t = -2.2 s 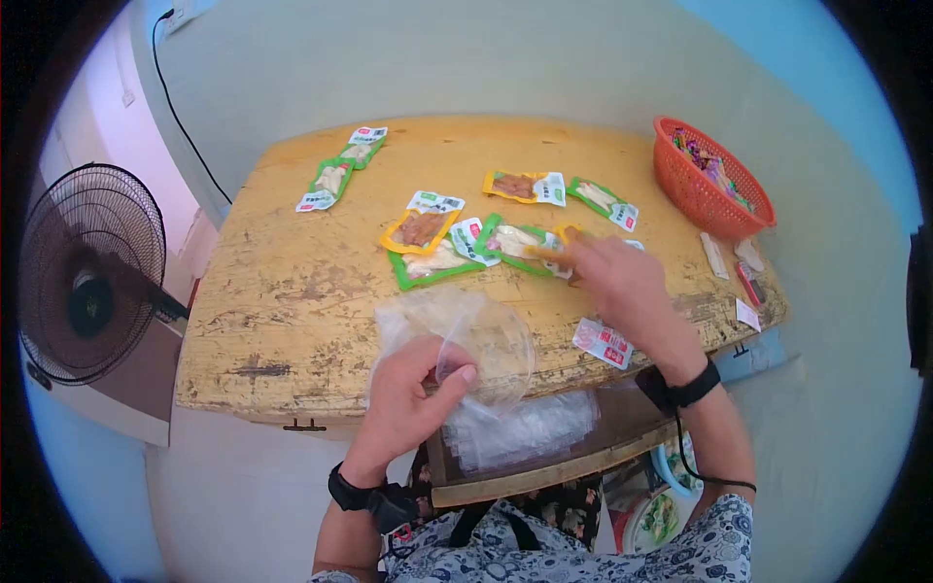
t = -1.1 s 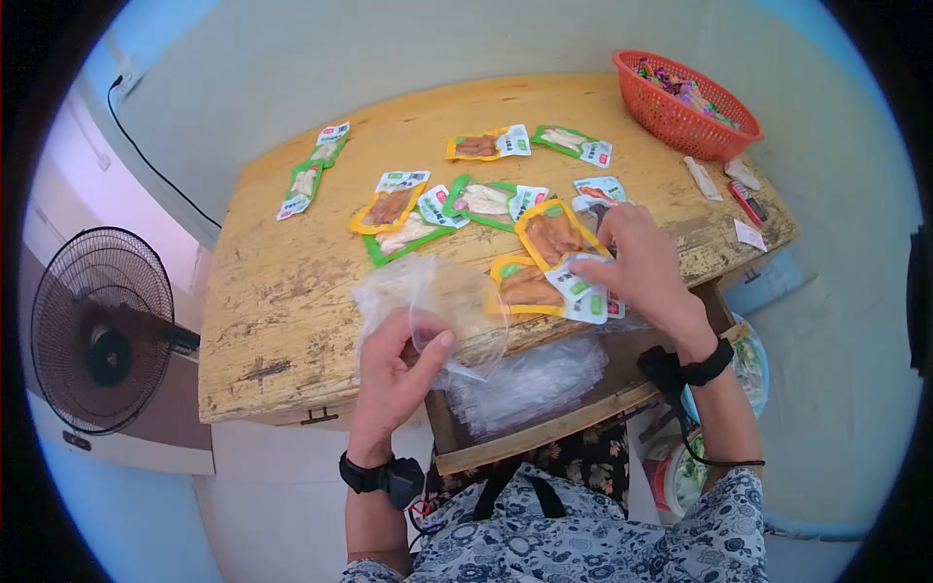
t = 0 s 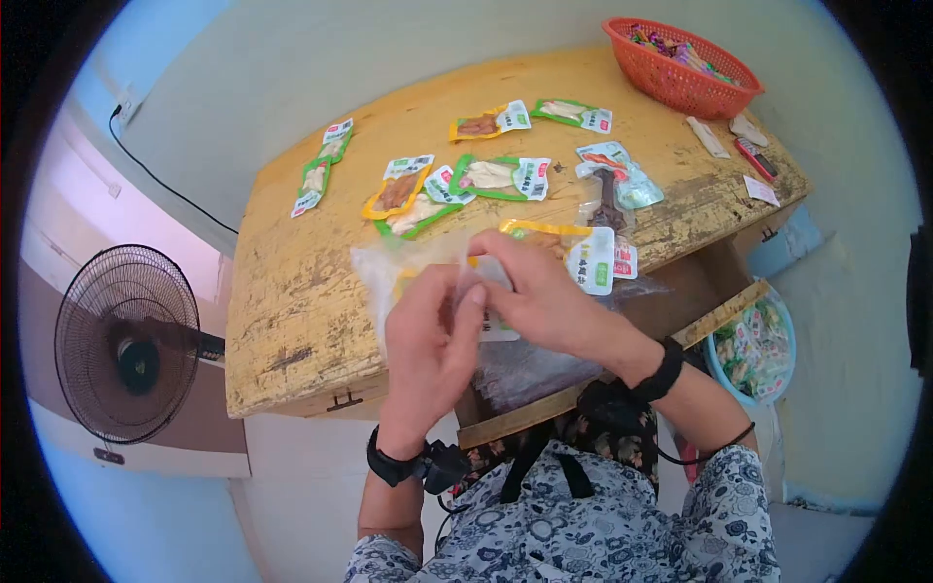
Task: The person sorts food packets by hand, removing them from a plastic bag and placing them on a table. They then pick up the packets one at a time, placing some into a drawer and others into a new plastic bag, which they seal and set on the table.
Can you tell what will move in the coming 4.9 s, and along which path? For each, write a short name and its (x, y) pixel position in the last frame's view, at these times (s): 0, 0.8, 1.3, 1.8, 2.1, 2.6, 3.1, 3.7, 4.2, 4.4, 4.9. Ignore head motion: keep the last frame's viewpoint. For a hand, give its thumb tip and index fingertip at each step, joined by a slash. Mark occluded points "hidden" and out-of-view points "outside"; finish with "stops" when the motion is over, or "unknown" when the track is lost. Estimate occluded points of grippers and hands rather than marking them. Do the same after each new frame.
clear zip plastic bag: (415, 289) (413, 283) (395, 284) (391, 287) (379, 285) (369, 286) (365, 285) (381, 291) (355, 297) (349, 301) (357, 296)
yellow snack packet: (455, 299) (467, 306) (473, 330) (467, 326) (462, 329) (442, 306) (431, 307) (454, 312) (452, 334) hidden hidden
yellow snack packet: (561, 251) (544, 253) (503, 283) (434, 267) (428, 281) (382, 269) (370, 270) (397, 274) (392, 272) (390, 272) (384, 271)
yellow snack packet: (398, 189) (398, 189) (398, 189) (398, 189) (398, 189) (398, 189) (396, 201) (478, 165) (498, 289) (489, 313) (442, 312)
left hand: (475, 291)/(471, 288) (453, 283)/(451, 284) (445, 274)/(439, 277) (448, 279)/(445, 271) (427, 278)/(423, 268) (427, 284)/(423, 273) (423, 285)/(417, 273) (418, 282)/(421, 272) (405, 274)/(399, 264) (420, 279)/(415, 276) (420, 280)/(418, 279)
right hand: (476, 291)/(474, 263) (562, 277)/(582, 240) (523, 268)/(539, 257) (457, 263)/(457, 256) (472, 288)/(466, 258) (433, 199)/(433, 199) (404, 197)/(371, 200) (467, 177)/(468, 145) (488, 286)/(479, 265) (465, 303)/(460, 287) (499, 179)/(499, 173)

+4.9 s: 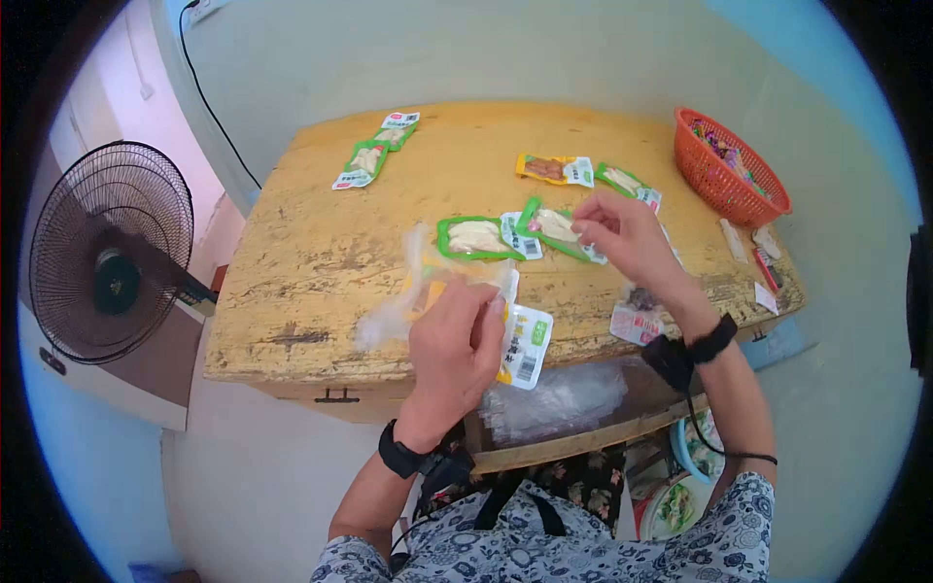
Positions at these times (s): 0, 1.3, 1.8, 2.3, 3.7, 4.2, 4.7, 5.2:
clear zip plastic bag: (423, 299) (443, 300) (492, 297) hidden (487, 288) (456, 283) (436, 283) (440, 272)
yellow snack packet: (499, 338) (504, 340) (485, 336) (507, 344) (539, 355) (534, 349) (515, 322) (511, 342)
yellow snack packet: (554, 169) (594, 294) (510, 305) hidden (516, 290) (498, 288) (468, 281) (460, 279)
left hand: (494, 303)/(493, 301) (487, 298)/(488, 294) (489, 284)/(474, 267) (536, 275)/(517, 258) (546, 351)/(542, 304) (523, 341)/(521, 330) (525, 332)/(521, 318) (543, 390)/(538, 312)
right hand: (580, 232)/(578, 225) (630, 276)/(635, 274) (538, 303)/(540, 289) (499, 279)/(508, 276) (597, 333)/(603, 310) (559, 366)/(560, 361) (550, 321)/(549, 319) (560, 312)/(547, 311)

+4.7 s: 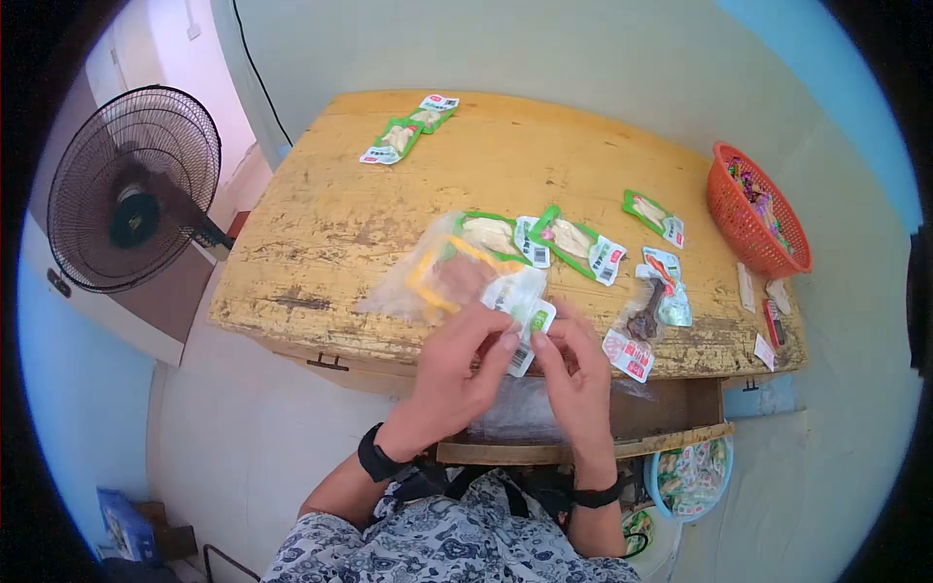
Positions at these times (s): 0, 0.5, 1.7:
clear zip plastic bag: (437, 277) (444, 266) (485, 234)
yellow snack packet: (507, 328) (500, 345) hidden
yellow snack packet: (469, 280) (463, 275) (447, 227)
left hand: (512, 341)/(511, 327) (520, 398)/(528, 325) (402, 164)/(422, 161)
right hand: (540, 334)/(541, 331) (552, 327)/(541, 323) (580, 139)/(587, 162)

